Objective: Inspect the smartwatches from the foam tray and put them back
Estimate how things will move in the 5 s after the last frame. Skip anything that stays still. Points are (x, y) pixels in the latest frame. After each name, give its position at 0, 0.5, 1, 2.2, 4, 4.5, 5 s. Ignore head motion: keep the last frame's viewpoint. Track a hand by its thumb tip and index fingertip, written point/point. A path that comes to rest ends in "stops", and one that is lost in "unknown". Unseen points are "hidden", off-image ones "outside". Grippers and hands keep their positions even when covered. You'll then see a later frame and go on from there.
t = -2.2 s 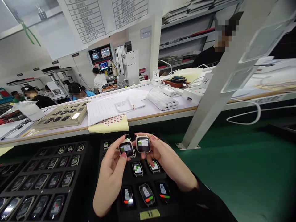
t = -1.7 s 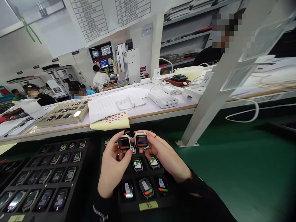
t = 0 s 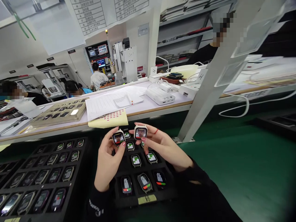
smartwatch with pale case: (118, 138) (119, 138) (118, 137) (120, 140) (121, 127) (130, 140) (140, 145)
smartwatch with pale case: (141, 132) (146, 130) (145, 130) hidden (178, 160) hidden hidden
clear protective film: hidden hidden hidden hidden (194, 128) (156, 139) (144, 143)
left hand: (125, 142)/(117, 129) (125, 142)/(117, 128) (125, 142)/(113, 126) (129, 151)/(117, 130) (128, 132)/(118, 118) (137, 146)/(125, 128) (145, 152)/(135, 134)
right hand: (140, 137)/(134, 123) (144, 134)/(139, 120) (144, 132)/(138, 121) (157, 146)/(152, 141) (211, 130)/(208, 127) (163, 135)/(163, 140) (145, 139)/(145, 143)

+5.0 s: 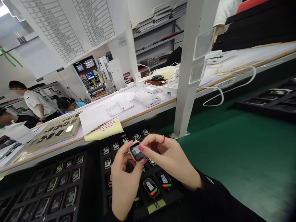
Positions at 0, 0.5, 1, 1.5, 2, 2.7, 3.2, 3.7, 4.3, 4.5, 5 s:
left hand: (143, 158)/(131, 142) (143, 158)/(131, 142) (142, 158)/(131, 142) (141, 158)/(131, 142) (141, 157)/(132, 142) (139, 158)/(130, 141) (144, 160)/(132, 141) (132, 156)/(130, 141) (133, 156)/(130, 140) (133, 156)/(129, 140) (135, 155)/(129, 140)
right hand: (139, 145)/(140, 149) (138, 146)/(141, 150) (138, 146)/(141, 150) (137, 146)/(140, 149) (138, 145)/(141, 148) (139, 145)/(139, 148) (141, 138)/(135, 150) (136, 154)/(126, 142) (135, 154)/(127, 142) (136, 154)/(126, 142) (136, 146)/(127, 142)

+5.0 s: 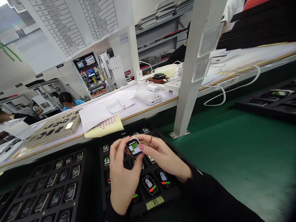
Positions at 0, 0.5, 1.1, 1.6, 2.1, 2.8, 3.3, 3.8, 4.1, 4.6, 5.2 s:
smartwatch with pale case: (135, 147) (125, 145) (133, 150) (130, 152) (129, 168) (128, 171) (126, 173) stops
left hand: (136, 153)/(129, 137) (124, 148)/(127, 139) (127, 153)/(136, 144) (130, 160)/(123, 141) (128, 174)/(125, 162) (125, 170)/(123, 166) (124, 176)/(122, 168) (123, 176)/(124, 174) (125, 175)/(123, 170) (126, 176)/(123, 171) (126, 174)/(124, 165)
right hand: (137, 144)/(128, 139) (134, 146)/(133, 146) (137, 148)/(141, 152) (142, 139)/(143, 143) (169, 128)/(166, 133) (164, 136)/(160, 139) (161, 157)/(159, 159) (137, 165)/(132, 165) (128, 163)/(120, 160) (128, 161)/(119, 162) (132, 153)/(122, 155)

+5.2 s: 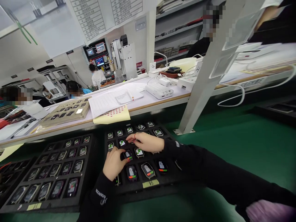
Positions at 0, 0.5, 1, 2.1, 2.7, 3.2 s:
smartwatch with green-white screen: (139, 152) (139, 152) (139, 152) (142, 151) (133, 135) (134, 132)
smartwatch with green-white screen: (154, 147) (154, 147) (154, 147) (153, 149) (146, 134) (148, 125)
left hand: (128, 158)/(126, 151) (125, 146)/(127, 145) (135, 145)/(137, 148) (145, 159)/(145, 147) (136, 139)/(132, 129) (131, 131)/(133, 126)
right hand: (135, 141)/(126, 141) (151, 137)/(145, 137) (155, 141)/(154, 145) (149, 143)/(152, 146) (144, 135)/(139, 129) (147, 123)/(141, 121)

